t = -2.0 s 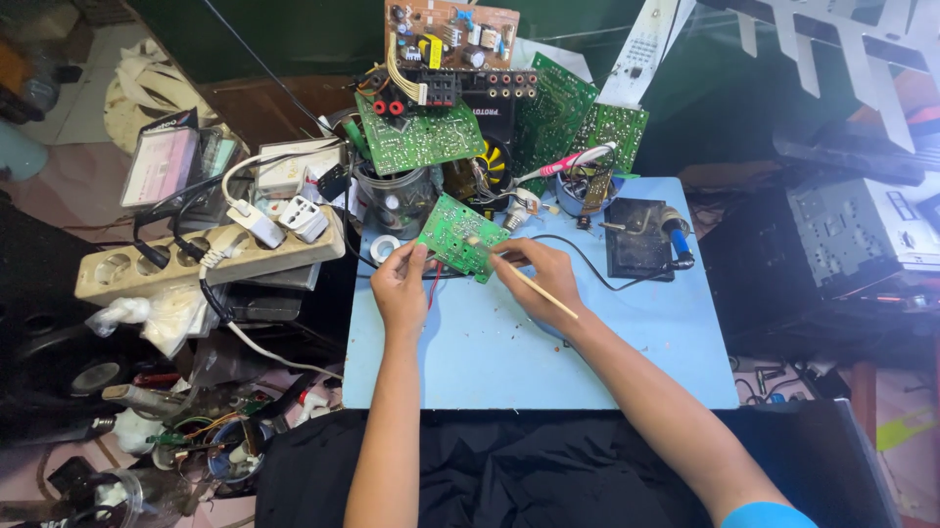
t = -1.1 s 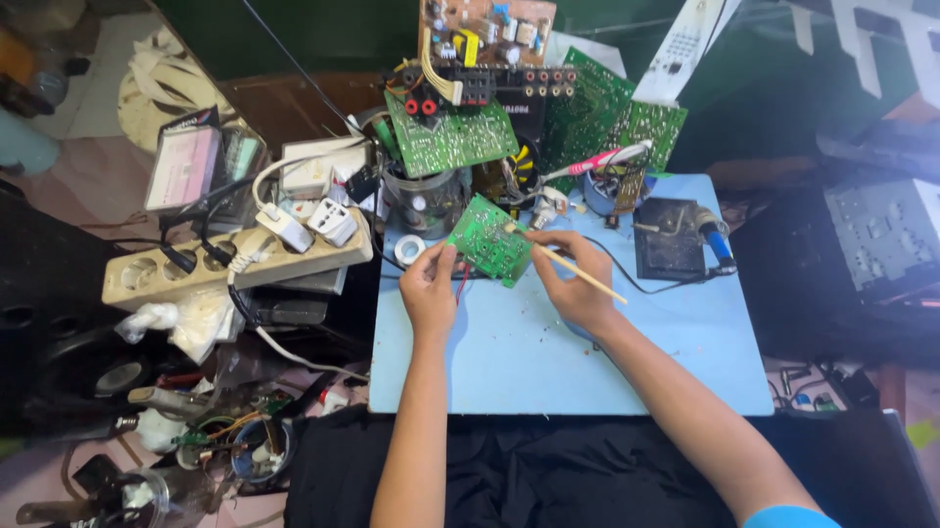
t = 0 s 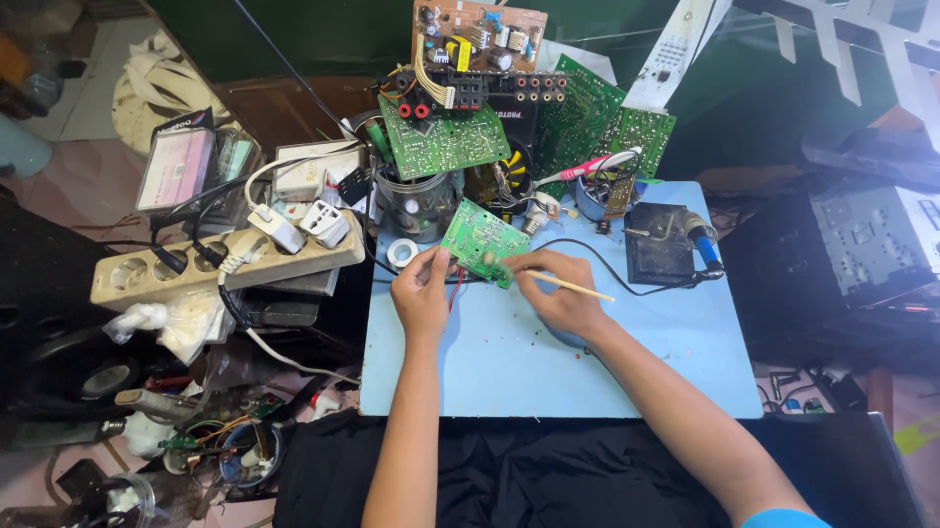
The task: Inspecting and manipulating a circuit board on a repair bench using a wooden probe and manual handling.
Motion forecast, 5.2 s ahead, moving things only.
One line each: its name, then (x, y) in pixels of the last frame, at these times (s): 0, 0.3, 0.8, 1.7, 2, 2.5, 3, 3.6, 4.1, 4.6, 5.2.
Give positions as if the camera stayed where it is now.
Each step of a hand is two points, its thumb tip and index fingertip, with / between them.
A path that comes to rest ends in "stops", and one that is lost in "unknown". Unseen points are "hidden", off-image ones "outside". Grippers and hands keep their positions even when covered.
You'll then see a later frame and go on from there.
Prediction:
thin wooden-handled brush (probe): (549, 279) (560, 272) (557, 290) (558, 289) (567, 282) (563, 280) (559, 280) (559, 297) (569, 291) (560, 290) (569, 275)
right hand: (522, 265)/(512, 264) (534, 253)/(522, 258) (517, 272)/(504, 285) (521, 271)/(508, 289) (537, 258)/(522, 258) (535, 258)/(536, 246) (536, 254)/(527, 256) (520, 270)/(511, 279) (538, 258)/(522, 271) (535, 261)/(516, 271) (537, 260)/(524, 256)

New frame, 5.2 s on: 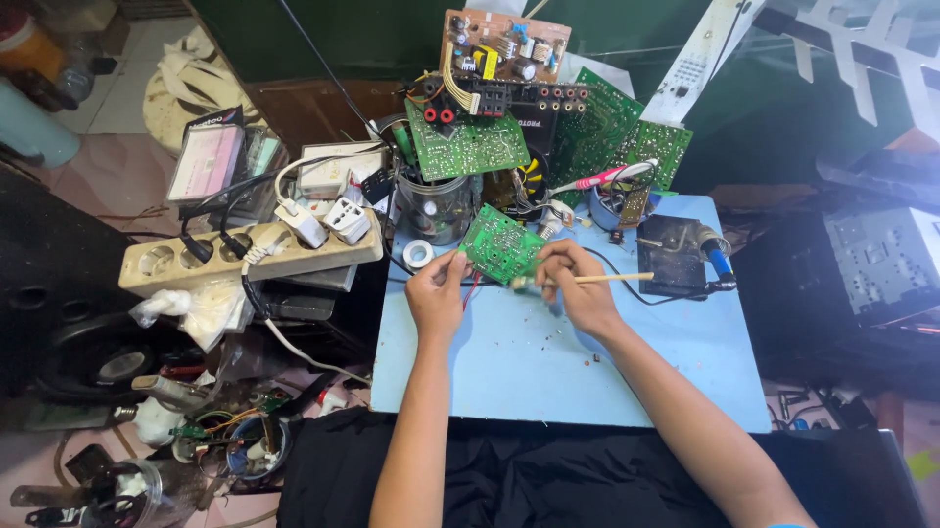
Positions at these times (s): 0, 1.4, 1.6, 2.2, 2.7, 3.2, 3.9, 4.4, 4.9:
thin wooden-handled brush (probe): (583, 280) (592, 271) (590, 266) (582, 281) (587, 284) (592, 281) (589, 275) (604, 256) (587, 258)
right hand: (551, 265)/(539, 260) (556, 252)/(548, 250) (552, 249)/(551, 244) (543, 251)/(540, 255) (546, 256)/(542, 264) (549, 251)/(544, 273) (539, 252)/(544, 251) (557, 246)/(555, 248) (548, 246)/(546, 248)

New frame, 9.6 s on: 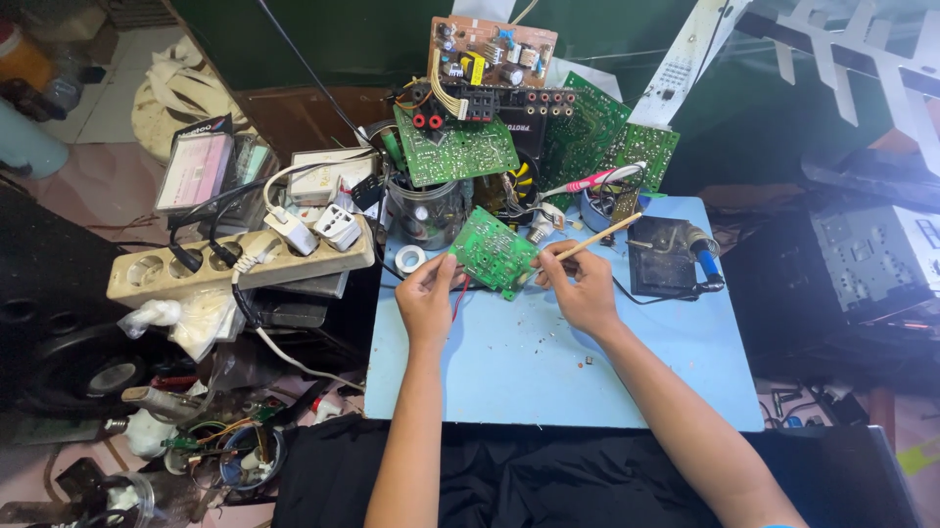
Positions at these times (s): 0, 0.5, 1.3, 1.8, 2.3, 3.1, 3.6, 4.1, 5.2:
right hand: (544, 254)/(538, 260) (547, 252)/(541, 260) (562, 243)/(551, 255) (564, 244)/(553, 256) (563, 244)/(555, 255) (543, 255)/(545, 249) (547, 251)/(545, 249) (542, 256)/(544, 243) (537, 257)/(539, 249)

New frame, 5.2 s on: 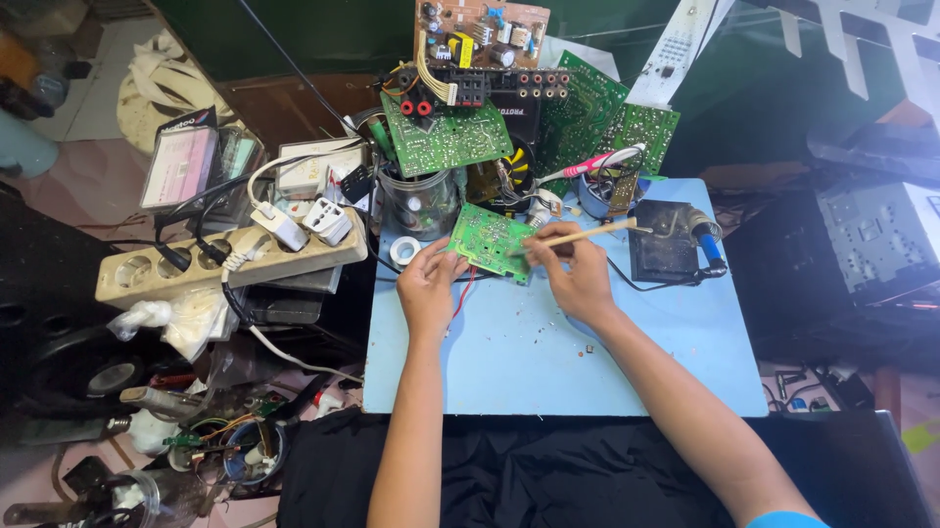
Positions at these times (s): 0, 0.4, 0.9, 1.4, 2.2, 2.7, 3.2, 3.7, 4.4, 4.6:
small green and beige circuit board with red wire: (492, 243) (492, 244) (497, 253) (498, 243) (502, 239) (498, 243) (492, 249) (512, 260) (514, 261) (498, 256)
thin wooden-handled brush (probe): (573, 238) (576, 239) (590, 247) (586, 244) (594, 266) (606, 287) (605, 266) (617, 248) (599, 258) (596, 257)
left hand: (451, 255)/(446, 240) (452, 257)/(448, 242) (461, 262)/(453, 245) (454, 254)/(449, 236) (450, 254)/(446, 238) (423, 252)/(446, 241) (442, 257)/(432, 239) (460, 261)/(455, 256) (473, 260)/(474, 258) (455, 254)/(456, 252)
right hand: (534, 246)/(536, 237) (537, 241)/(537, 238) (563, 224)/(556, 222) (558, 226)/(559, 220) (565, 228)/(553, 223) (560, 230)/(552, 227) (549, 237)/(544, 226) (558, 235)/(557, 229) (557, 234)/(557, 224) (565, 232)/(568, 217)

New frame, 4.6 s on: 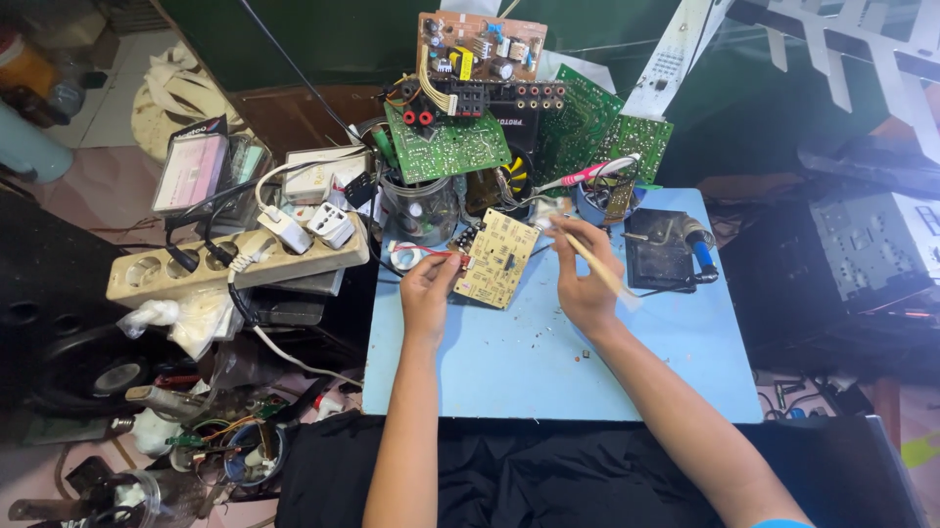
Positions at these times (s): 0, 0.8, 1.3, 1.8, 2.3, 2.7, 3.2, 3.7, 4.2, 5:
small green and beige circuit board with red wire: (496, 260) (491, 268) (490, 261) (493, 260) (496, 262) (496, 261) (495, 260) (494, 259) (496, 260) (496, 286)
thin wooden-handled brush (probe): (590, 260) (543, 258) (549, 251) (566, 234) (564, 235) (556, 239) (568, 233) (566, 239) (537, 242) (555, 244)
left hand: (455, 257)/(456, 255) (475, 263)/(465, 257) (466, 256)/(459, 248) (468, 258)/(458, 244) (474, 255)/(464, 243) (470, 253)/(461, 241) (466, 254)/(462, 243) (468, 252)/(469, 243) (472, 247)/(473, 235) (474, 254)/(470, 253)
right hand: (561, 235)/(563, 221) (515, 264)/(515, 258) (515, 265)/(517, 259) (528, 252)/(530, 247) (522, 256)/(524, 254) (525, 253)/(529, 248) (535, 246)/(534, 244) (531, 247)/(531, 247) (525, 236)/(512, 230) (535, 234)/(523, 217)

